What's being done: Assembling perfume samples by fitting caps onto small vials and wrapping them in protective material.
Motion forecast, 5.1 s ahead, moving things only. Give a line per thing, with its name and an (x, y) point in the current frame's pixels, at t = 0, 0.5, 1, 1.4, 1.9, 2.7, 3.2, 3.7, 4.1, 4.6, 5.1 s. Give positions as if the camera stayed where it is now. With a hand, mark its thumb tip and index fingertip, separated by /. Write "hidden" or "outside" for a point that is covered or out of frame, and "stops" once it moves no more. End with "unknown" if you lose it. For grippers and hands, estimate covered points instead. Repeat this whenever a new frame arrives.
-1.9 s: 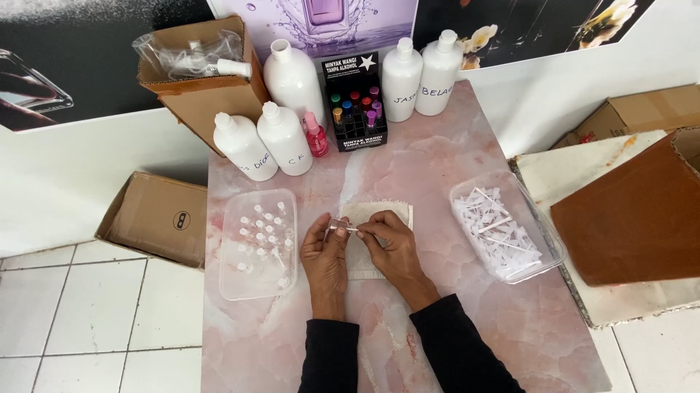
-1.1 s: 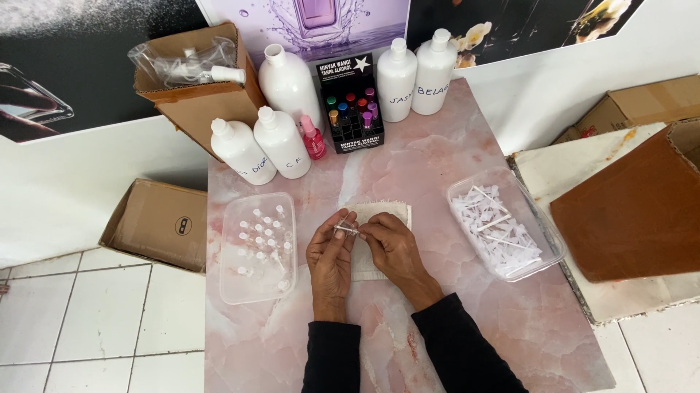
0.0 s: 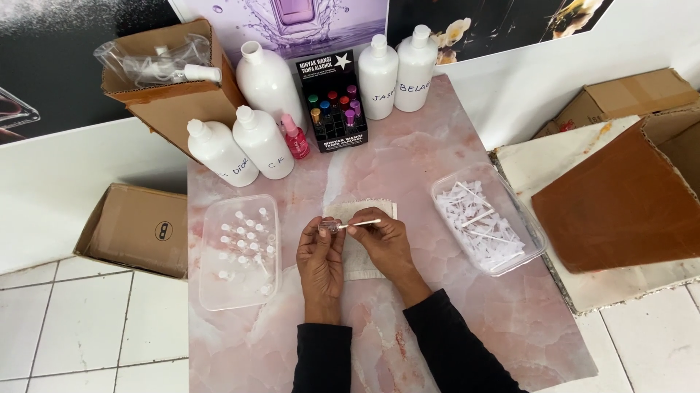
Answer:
white cotton swab: (360, 224) (347, 225) (341, 228) (343, 232) (340, 233) (341, 229) (339, 231) (340, 229) (339, 234) (339, 239) (343, 227)
right hand: (346, 227)/(347, 222) (347, 230)/(348, 214) (353, 234)/(342, 227) (357, 233)/(344, 231) (351, 233)/(340, 233) (351, 229)/(342, 231) (351, 233)/(343, 232) (353, 237)/(345, 235) (346, 235)/(336, 233) (344, 239)/(337, 239) (353, 228)/(347, 227)

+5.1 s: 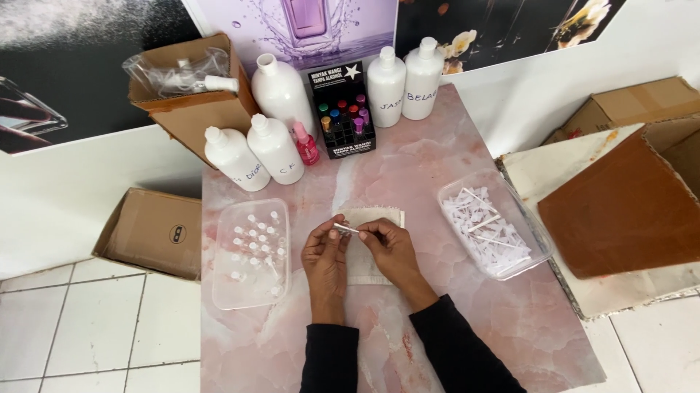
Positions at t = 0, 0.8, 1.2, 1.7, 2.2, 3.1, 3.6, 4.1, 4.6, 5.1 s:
white cotton swab: (351, 229) (354, 231) (352, 236) (358, 236) (358, 227) (350, 238) (351, 240) (350, 237) (356, 244) (350, 239)
left hand: (335, 229)/(333, 223) (327, 226)/(326, 221) (341, 225)/(338, 227) (329, 224)/(336, 225) (326, 226)/(327, 209) (342, 230)/(332, 227) (344, 230)/(337, 222) (340, 233)/(335, 217) (345, 231)/(339, 227) (339, 239)/(339, 216)
right hand: (361, 231)/(355, 230) (365, 235)/(360, 233) (368, 232)/(359, 235) (370, 240)/(364, 238) (370, 231)/(364, 227) (358, 251)/(353, 248) stops

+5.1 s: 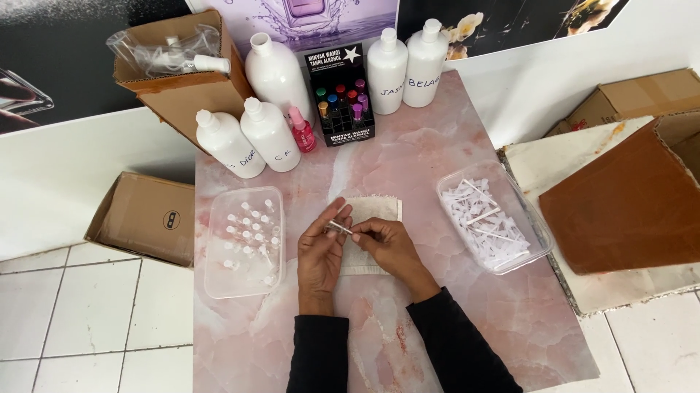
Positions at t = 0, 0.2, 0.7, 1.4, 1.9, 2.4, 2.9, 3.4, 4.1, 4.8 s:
left hand: (334, 229)/(334, 206) (334, 226)/(329, 208) (340, 219)/(334, 224) (330, 221)/(329, 210) (312, 217)/(333, 205) (343, 222)/(337, 212) (325, 218)/(329, 210) (334, 215)/(335, 210) (346, 223)/(343, 203) (348, 225)/(338, 209)
right hand: (353, 237)/(347, 233) (355, 237)/(349, 233) (347, 244)/(342, 240) (363, 236)/(357, 230) (352, 237)/(346, 234) (367, 222)/(357, 223) (361, 232)/(354, 230) (358, 228)/(349, 228) (362, 227)/(351, 229) (360, 232)/(349, 231)

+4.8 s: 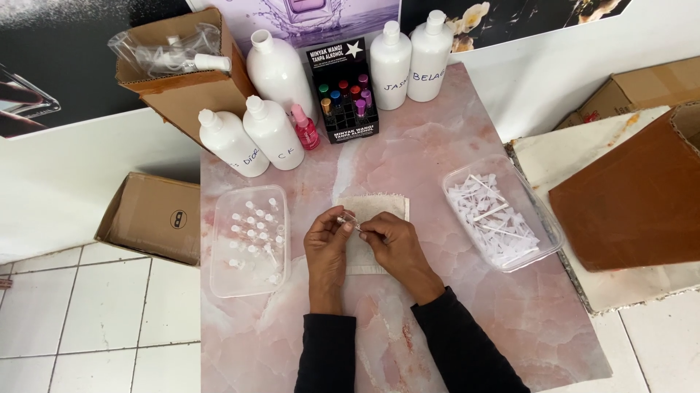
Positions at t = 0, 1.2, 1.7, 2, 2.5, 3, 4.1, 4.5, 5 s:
left hand: (353, 223)/(342, 207) (339, 218)/(333, 210) (340, 221)/(336, 212) (341, 220)/(335, 212) (339, 219)/(335, 207) (339, 218)/(335, 205) (347, 222)/(339, 209) stops
right hand: (365, 231)/(354, 230) (370, 219)/(360, 218) (361, 230)/(356, 226) (364, 225)/(358, 222) (362, 221)/(356, 220) (368, 223)/(355, 225) (374, 217)/(364, 221) (371, 220)/(361, 222) (359, 228)/(354, 229)

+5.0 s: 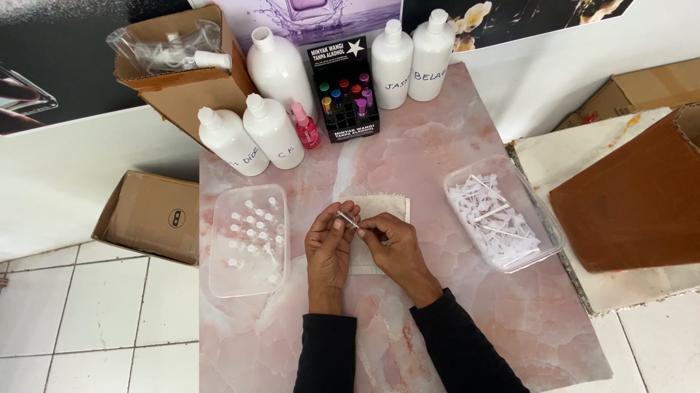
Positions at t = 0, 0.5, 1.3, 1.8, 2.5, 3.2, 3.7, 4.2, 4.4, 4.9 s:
white cotton swab: (351, 222) (356, 224) (355, 218) (360, 224) (353, 219) (356, 223) (397, 196) (410, 195) (405, 189) (411, 194)
left hand: (345, 220)/(339, 204) (351, 220)/(347, 203) (342, 218)/(338, 201) (357, 223)/(338, 197) (351, 221)/(338, 208) (338, 220)/(330, 204) (348, 219)/(335, 201) (362, 226)/(353, 207) (358, 225)/(351, 205) (351, 223)/(344, 203)
right hand: (360, 228)/(355, 229) (361, 230)/(358, 230) (373, 217)/(364, 216) (376, 218)/(363, 221) (368, 222)/(360, 222) (370, 231)/(362, 232) (410, 206)/(407, 200) (421, 206)/(419, 200) (412, 206)/(413, 199) (383, 224)/(387, 218)

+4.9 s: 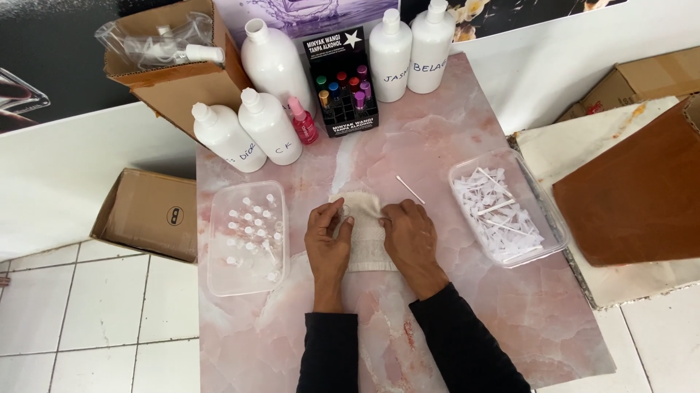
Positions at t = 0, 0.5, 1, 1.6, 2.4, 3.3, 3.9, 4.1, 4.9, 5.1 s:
small clear glass vial: (340, 214) hidden hidden hidden (356, 222) hidden hidden (338, 215) (323, 213) (323, 214)
left hand: (349, 220)/(342, 200) (362, 226)/(351, 201) (372, 230)/(362, 203) (350, 216)/(345, 202) (367, 226)/(356, 216) (356, 224)/(354, 217) (348, 221)/(355, 215) (322, 215)/(337, 209) (304, 215)/(321, 210) (307, 217)/(313, 208)
right hand: (383, 220)/(386, 213) (386, 204)/(375, 191) (365, 219)/(362, 212) (357, 223)/(351, 209) (366, 214)/(362, 203) (353, 220)/(355, 202) (364, 216)/(355, 218) (371, 210)/(360, 212) (364, 211)/(359, 210) (398, 192)/(380, 205)

